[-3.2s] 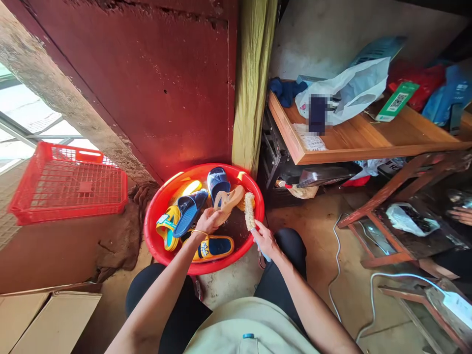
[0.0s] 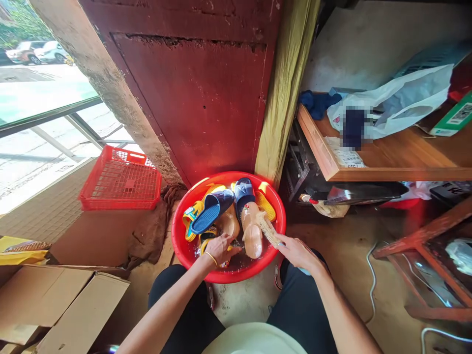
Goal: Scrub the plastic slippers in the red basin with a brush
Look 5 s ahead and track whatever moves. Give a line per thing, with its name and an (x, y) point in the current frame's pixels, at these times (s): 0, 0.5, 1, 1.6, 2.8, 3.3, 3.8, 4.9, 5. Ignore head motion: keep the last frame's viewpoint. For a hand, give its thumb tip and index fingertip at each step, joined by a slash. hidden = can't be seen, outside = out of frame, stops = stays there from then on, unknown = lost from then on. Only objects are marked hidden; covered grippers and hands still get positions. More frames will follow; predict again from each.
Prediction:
scrub brush with blue handle: (271, 236) (274, 233) (275, 229) (273, 230) (274, 233) (272, 231) (272, 229) (246, 238) (245, 236)
navy blue slipper: (212, 210) (222, 206) (245, 224) (246, 227) (236, 222) stops
yellow slipper with teal trim: hidden hidden hidden hidden (233, 186) (233, 186) hidden (196, 199) (200, 200)
left hand: (239, 249)/(235, 242) (223, 221)/(217, 214) (241, 249)/(239, 235) (246, 250)/(242, 234) unknown
right hand: (278, 246)/(272, 236) (274, 233)/(274, 226) (273, 232)/(275, 224) (271, 234)/(273, 225) (272, 233)/(272, 227) (271, 232)/(271, 225) (272, 231)/(272, 224) (258, 257)/(252, 240) (258, 255)/(251, 238)

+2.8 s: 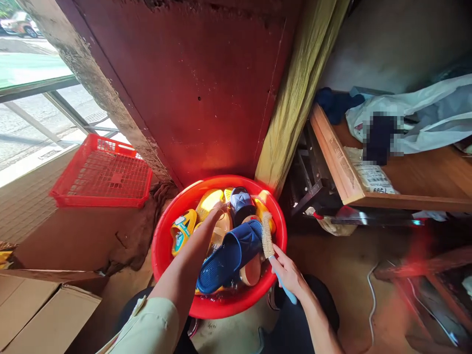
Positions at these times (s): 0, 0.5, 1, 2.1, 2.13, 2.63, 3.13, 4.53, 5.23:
scrub brush with blue handle: (273, 256) (270, 253) (271, 251) (239, 262) (239, 259) (236, 240) (228, 236) (221, 280) (228, 253)
yellow slipper with teal trim: (227, 196) (227, 196) hidden (179, 217) (184, 218) (201, 245) (205, 255) (207, 258) (202, 257)
right hand: (271, 258)/(270, 246) (270, 256)/(270, 244) (271, 256)/(271, 244) (253, 288)/(246, 265) (252, 285)/(246, 262) (244, 256)/(240, 240) (231, 254)/(231, 240) (220, 288)/(215, 277) (236, 275)/(232, 258)

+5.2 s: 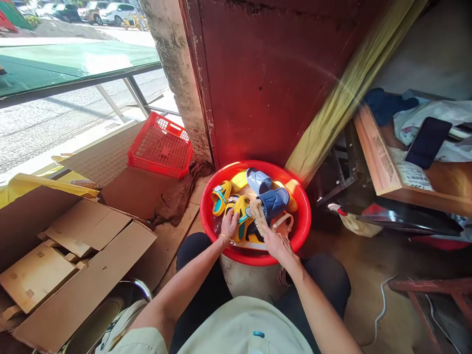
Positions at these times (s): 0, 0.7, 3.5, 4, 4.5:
scrub brush with blue handle: (260, 220) (295, 209) (267, 222) (276, 218) (279, 231)
navy blue slipper: (272, 203) (271, 201) (282, 201) stops
plain yellow slipper: (289, 198) (289, 198) (286, 176) (263, 157) hidden
left hand: (238, 212)/(240, 211) (271, 225)/(267, 200) (285, 171)/(275, 173) (259, 162)/(254, 167) unknown
right hand: (266, 237)/(262, 225) (296, 214)/(293, 211) (282, 233)/(278, 217) (287, 236)/(285, 222) outside

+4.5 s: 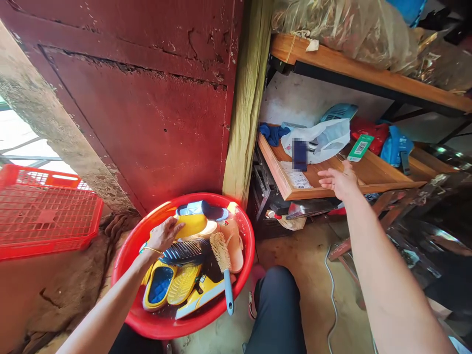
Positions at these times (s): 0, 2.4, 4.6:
scrub brush with blue handle: (223, 265) (205, 256) (215, 252)
right hand: (329, 164)/(345, 159) (217, 261)/(212, 247) (219, 262)/(217, 246)

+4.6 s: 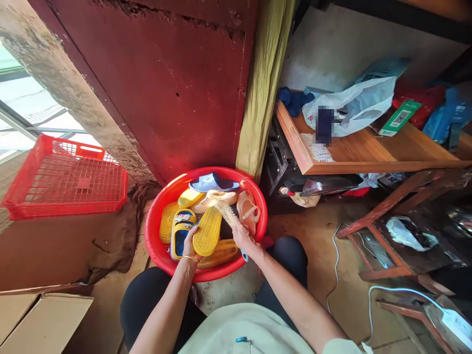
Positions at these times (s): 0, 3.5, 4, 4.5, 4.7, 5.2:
scrub brush with blue handle: (231, 220) hidden (223, 238) (229, 231) (231, 227) (238, 226)
plain yellow slipper: (207, 231) (212, 232) (212, 231) (212, 229) (208, 224) (207, 220)

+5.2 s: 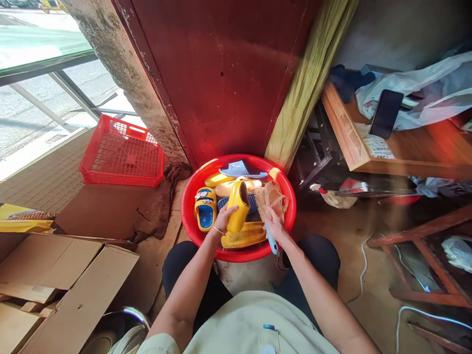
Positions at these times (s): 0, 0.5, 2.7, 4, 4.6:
scrub brush with blue handle: (265, 216) (269, 219) (264, 203) (261, 225) (266, 215)
plain yellow slipper: (237, 206) (213, 189) (221, 192) stops
yellow slipper with blue insole: (243, 235) (243, 235) (237, 217) (246, 224) (247, 238)
left hand: (236, 206)/(238, 201) (220, 188)/(214, 182) (230, 212)/(239, 212) (236, 225)/(238, 219) (238, 232)/(238, 233)
right hand: (264, 218)/(267, 208) (271, 223)/(270, 217) (264, 216)/(263, 204) (278, 227)/(268, 222) (280, 227)/(278, 210)

